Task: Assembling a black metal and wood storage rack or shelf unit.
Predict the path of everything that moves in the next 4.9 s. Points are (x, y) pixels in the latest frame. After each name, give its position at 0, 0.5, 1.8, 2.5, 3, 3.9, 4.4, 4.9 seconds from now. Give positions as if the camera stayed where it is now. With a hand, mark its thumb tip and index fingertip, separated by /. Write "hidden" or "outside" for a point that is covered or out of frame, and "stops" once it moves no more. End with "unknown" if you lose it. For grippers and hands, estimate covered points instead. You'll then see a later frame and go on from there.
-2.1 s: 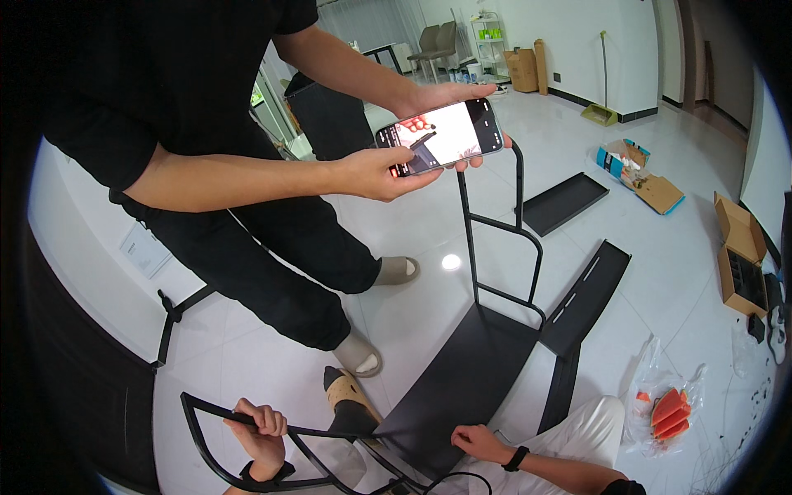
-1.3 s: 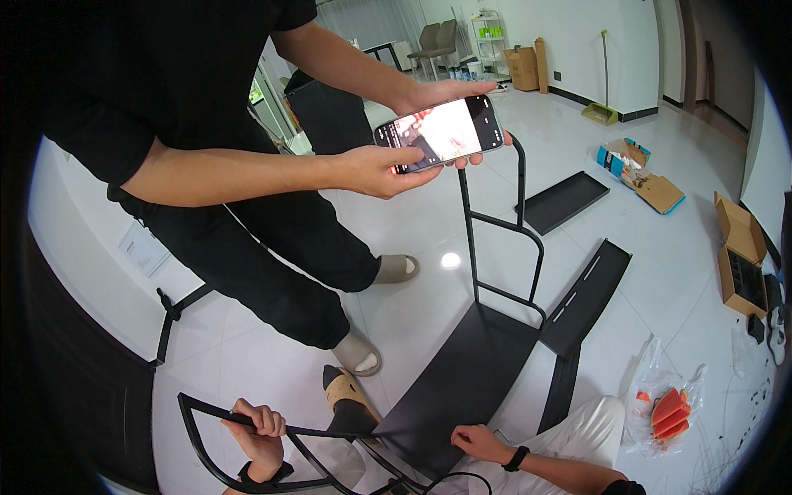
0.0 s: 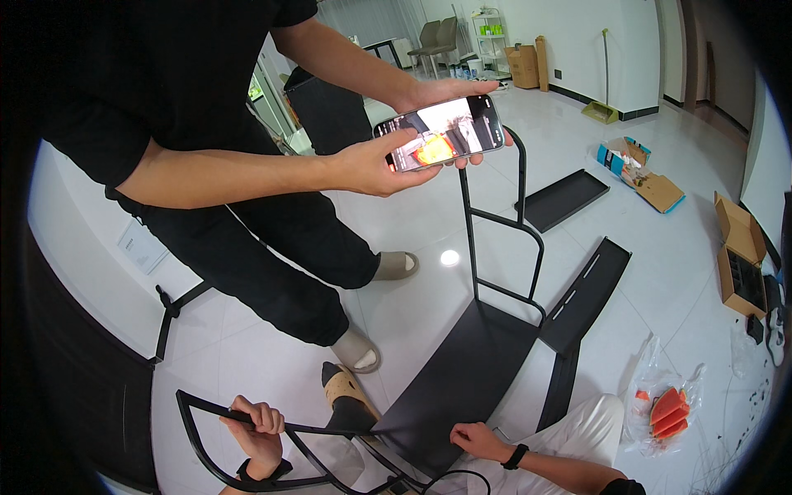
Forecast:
black metal rack with shelf: (455, 385) (456, 385) (455, 385) (454, 384) (458, 387) (434, 397) (388, 434) (344, 465)
left hand: (219, 415)/(252, 421) (218, 416)/(254, 420) (220, 415)/(253, 420) (218, 416)/(254, 419) (218, 418)/(254, 422) (210, 393)/(243, 405) (229, 401)/(259, 406) (239, 403)/(272, 410)
right hand: (453, 437)/(454, 437) (453, 438)/(455, 438) (453, 437)/(454, 438) (452, 437)/(454, 437) (457, 436)/(459, 437) (484, 383)/(495, 397) (528, 371)/(532, 363) (522, 367)/(519, 362)

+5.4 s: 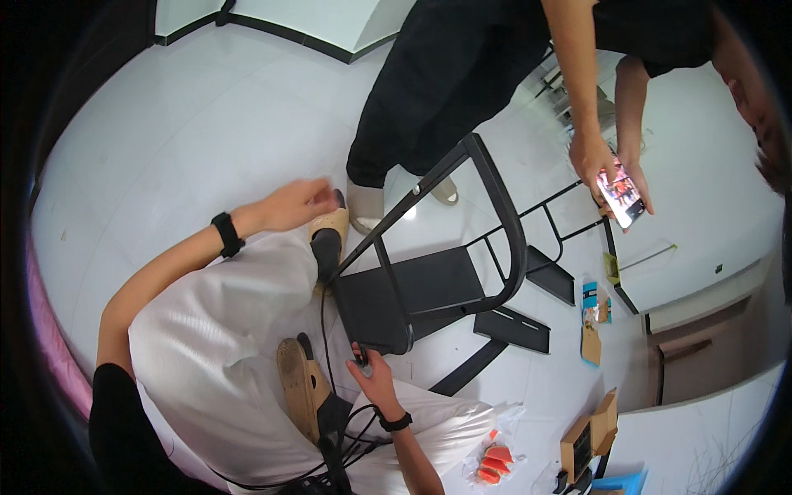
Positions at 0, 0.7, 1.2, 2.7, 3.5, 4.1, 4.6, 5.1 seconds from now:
black metal rack with shelf: (408, 295) (414, 293) (424, 299) (455, 344) (431, 336) (438, 344) (505, 367) (503, 368)
left hand: (336, 206)/(326, 202) (287, 228)/(280, 249) (278, 255)/(276, 243) (404, 350)/(404, 349) (396, 350)/(396, 355) (384, 358)/(387, 359) (324, 316)/(328, 287) (442, 286)/(436, 312)
right hand: (349, 363)/(359, 348) (339, 345)/(336, 353) (357, 349)/(357, 358) (547, 396)/(543, 414) (533, 402)/(519, 428) (526, 413)/(515, 435) (514, 386)/(509, 415) (540, 384)/(526, 390)

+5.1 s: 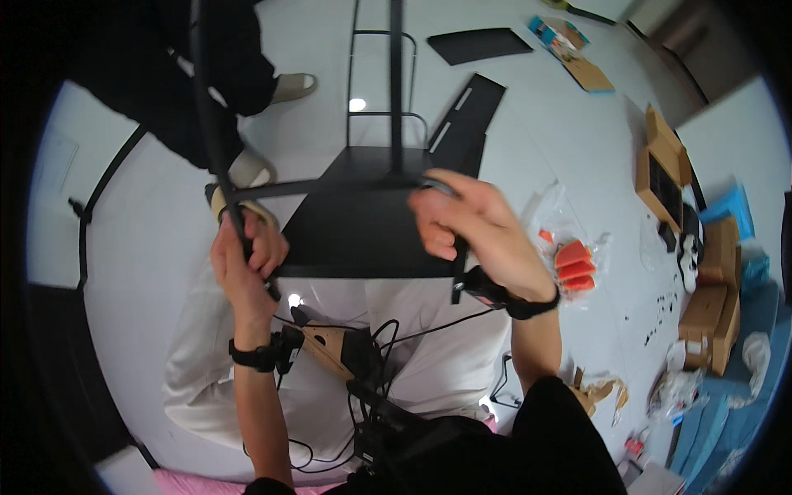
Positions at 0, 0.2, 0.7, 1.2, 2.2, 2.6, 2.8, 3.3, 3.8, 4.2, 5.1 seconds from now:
black metal rack with shelf: (371, 217) (367, 200) (340, 191) (241, 218) (264, 247) (255, 251) (254, 253) (254, 245) (257, 255) stops
silver hex key: hidden hidden hidden hidden (300, 297) (287, 279) (280, 287) (276, 269) (257, 290) (256, 289) (266, 282)
left hand: (226, 216)/(255, 233) (213, 197)/(247, 207) (239, 163)/(274, 176) (193, 164)/(211, 167) (213, 182)/(241, 186) (213, 189)/(240, 188) (210, 188)/(239, 187) (208, 179)/(233, 177) stops
right hand: (439, 195)/(432, 217) (552, 202)/(538, 193) (409, 250)/(408, 232) (407, 246)/(406, 235) (299, 267)/(295, 280) (295, 253)/(269, 259) (294, 274)/(261, 275) (305, 266)/(241, 256) (225, 324)/(272, 238) (233, 306)/(250, 228) (250, 259)/(264, 262)

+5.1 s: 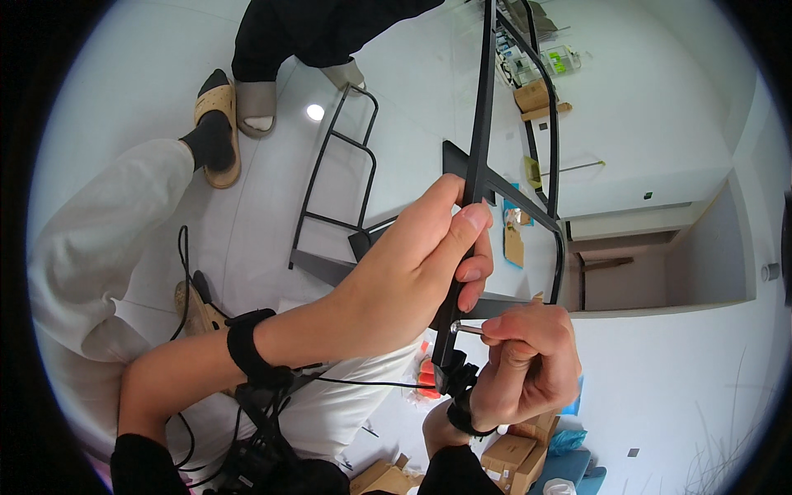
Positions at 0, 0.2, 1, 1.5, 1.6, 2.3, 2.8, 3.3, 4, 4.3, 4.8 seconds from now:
black metal rack with shelf: (468, 299) (466, 301) (465, 302) (467, 306) (454, 304) (488, 291) (488, 292) stops
silver hex key: (479, 330) (477, 332) (492, 329) (487, 326) (459, 327) (504, 341) (501, 328) (490, 323) (489, 325) (480, 327) (502, 326)
left hand: (485, 210)/(490, 236) (487, 215)/(492, 240) (487, 208)/(496, 231) (489, 215)/(501, 233) (485, 211)/(498, 227) (477, 206)/(498, 197) unknown
right hand: (515, 320)/(495, 319) (514, 322)/(492, 324) (544, 305)/(495, 320) (529, 292)/(505, 240) (519, 296)/(510, 251) (500, 341)/(535, 319) (497, 321)/(530, 310) (483, 324)/(518, 311) (472, 324)/(511, 314) (476, 314)/(509, 303) (515, 331)/(522, 300)

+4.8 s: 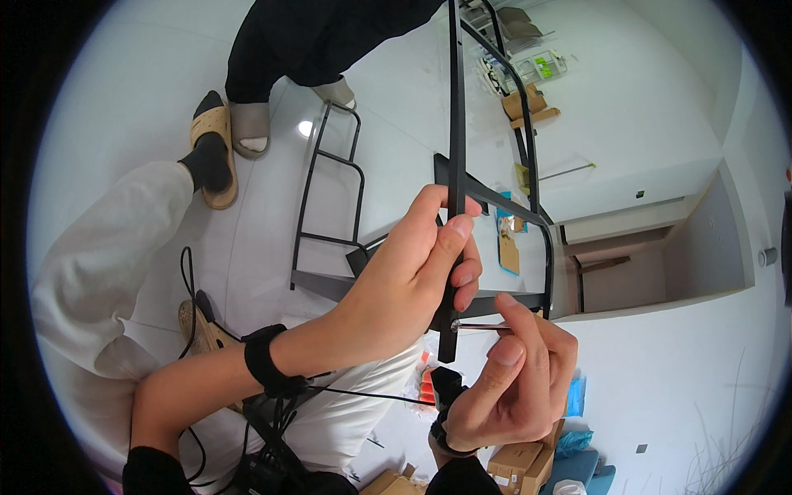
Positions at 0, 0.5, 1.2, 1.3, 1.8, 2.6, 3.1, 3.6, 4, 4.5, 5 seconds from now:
black metal rack with shelf: (476, 301) (477, 302) (475, 302) (475, 302) (469, 301) (460, 300) (482, 299) (487, 306) (486, 305) (492, 310) (479, 309)
silver hex key: (489, 327) (491, 329) (480, 335) (480, 334) (471, 324) (458, 316) (526, 321) (558, 323) (553, 317) (548, 323) (544, 333)
right hand: (502, 331)/(507, 302) (505, 334)/(518, 302) (514, 364)/(482, 324) (520, 361)/(484, 323) (529, 344)/(485, 315) (510, 312)/(485, 331) (594, 333)/(583, 324) (583, 328)/(569, 320) (579, 320)/(565, 313) (571, 319)/(555, 321) (570, 322)/(550, 332)

